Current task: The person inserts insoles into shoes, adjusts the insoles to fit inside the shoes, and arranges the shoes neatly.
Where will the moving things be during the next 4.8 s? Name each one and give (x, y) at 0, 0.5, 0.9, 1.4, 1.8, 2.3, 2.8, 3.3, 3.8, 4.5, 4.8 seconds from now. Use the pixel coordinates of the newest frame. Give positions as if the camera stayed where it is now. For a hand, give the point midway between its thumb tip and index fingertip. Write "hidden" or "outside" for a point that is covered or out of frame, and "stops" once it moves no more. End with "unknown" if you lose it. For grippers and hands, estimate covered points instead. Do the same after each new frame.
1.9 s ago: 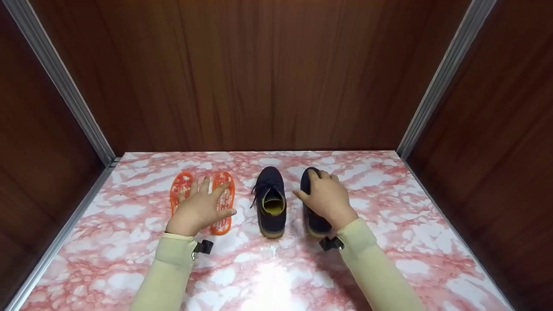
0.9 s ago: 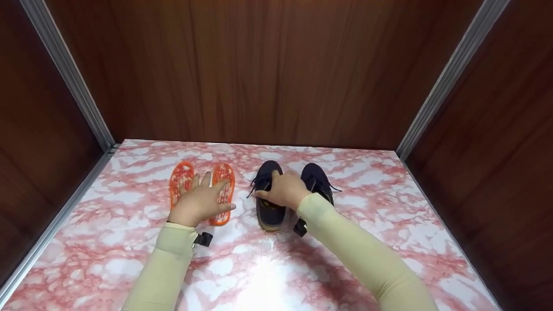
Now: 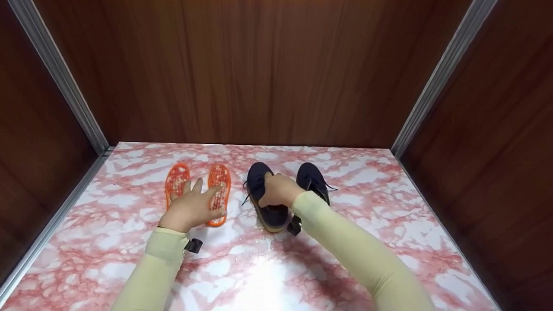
navy lace-up shoe: (266, 198) (263, 199) (263, 200) (260, 206) (258, 214) (256, 226) (251, 236) (251, 237) (254, 237) stops
left hand: (228, 195) (223, 202) (217, 205) (210, 212) (203, 220) (197, 226) (199, 230) (220, 228) (233, 234) (238, 231) (222, 208)
right hand: (268, 186) (266, 189) (269, 192) (266, 200) (266, 208) (262, 221) (259, 230) (261, 229) (286, 234) (293, 236) (292, 236)

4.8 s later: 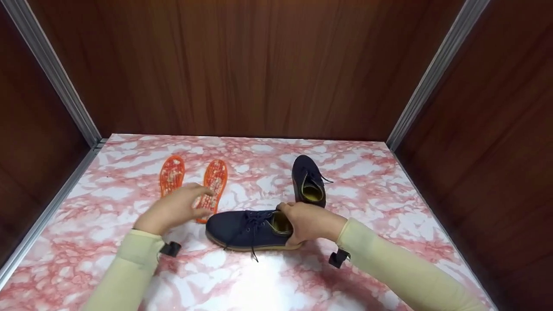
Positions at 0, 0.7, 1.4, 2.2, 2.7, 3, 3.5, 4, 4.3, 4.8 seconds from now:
left hand: (218, 200) (177, 184) (183, 187) (176, 197) stops

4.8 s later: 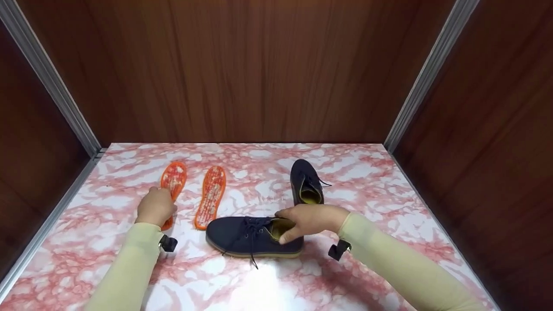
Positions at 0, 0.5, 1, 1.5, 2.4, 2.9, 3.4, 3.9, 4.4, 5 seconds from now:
orange patterned insole: (171, 190) (173, 187) (188, 179) (209, 177) (239, 182) (245, 184) (255, 183) (262, 181) (278, 182) (283, 182)
left hand: (176, 203) (179, 194) (194, 191) (211, 191) (239, 195) (246, 196) (255, 197) (262, 197) (276, 197) (281, 189)
right hand: (282, 224) (281, 209) (282, 202) (282, 202) (282, 202) (282, 202) (281, 198) (280, 191) (284, 175) (283, 172)

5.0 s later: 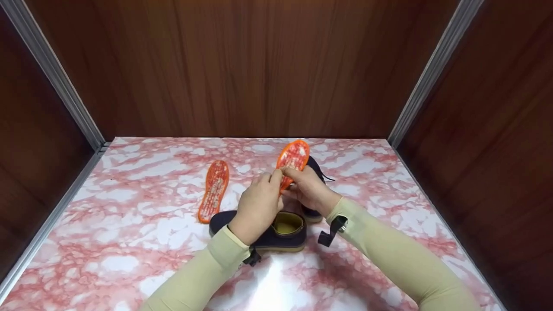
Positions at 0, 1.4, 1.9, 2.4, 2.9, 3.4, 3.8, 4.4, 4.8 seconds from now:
orange patterned insole: (286, 176) (296, 177) (293, 181) (294, 183) (296, 187) (301, 189) (306, 196) (318, 202) (318, 205)
left hand: (284, 182) (297, 200) (290, 207) (281, 214) (268, 218) (256, 220) (253, 222) (271, 211) (279, 217)
right hand: (286, 166) (293, 170) (293, 170) (293, 170) (294, 172) (296, 177) (299, 188) (310, 193) (310, 195)

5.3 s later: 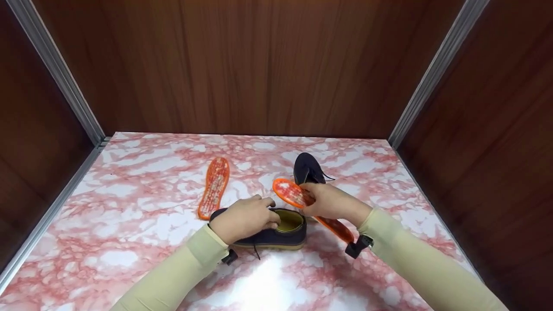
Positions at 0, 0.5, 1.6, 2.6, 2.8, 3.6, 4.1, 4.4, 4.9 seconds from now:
orange patterned insole: (313, 208) (309, 211) (311, 209) (323, 211) (324, 212) (319, 210) (312, 214) (310, 215) (307, 216)
left hand: (282, 226) (277, 232) (271, 228) stops
right hand: (304, 196) (300, 198) (302, 198) (314, 210) (317, 211) (312, 211) (308, 213) (304, 214) (301, 216)

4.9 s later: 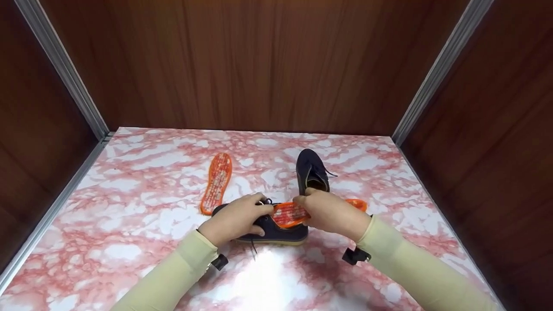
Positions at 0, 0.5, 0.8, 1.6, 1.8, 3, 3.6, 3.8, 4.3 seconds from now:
right hand: (303, 212) (311, 213) (312, 214) (308, 214) (308, 214) (310, 212) (310, 213) (312, 214) (317, 214)

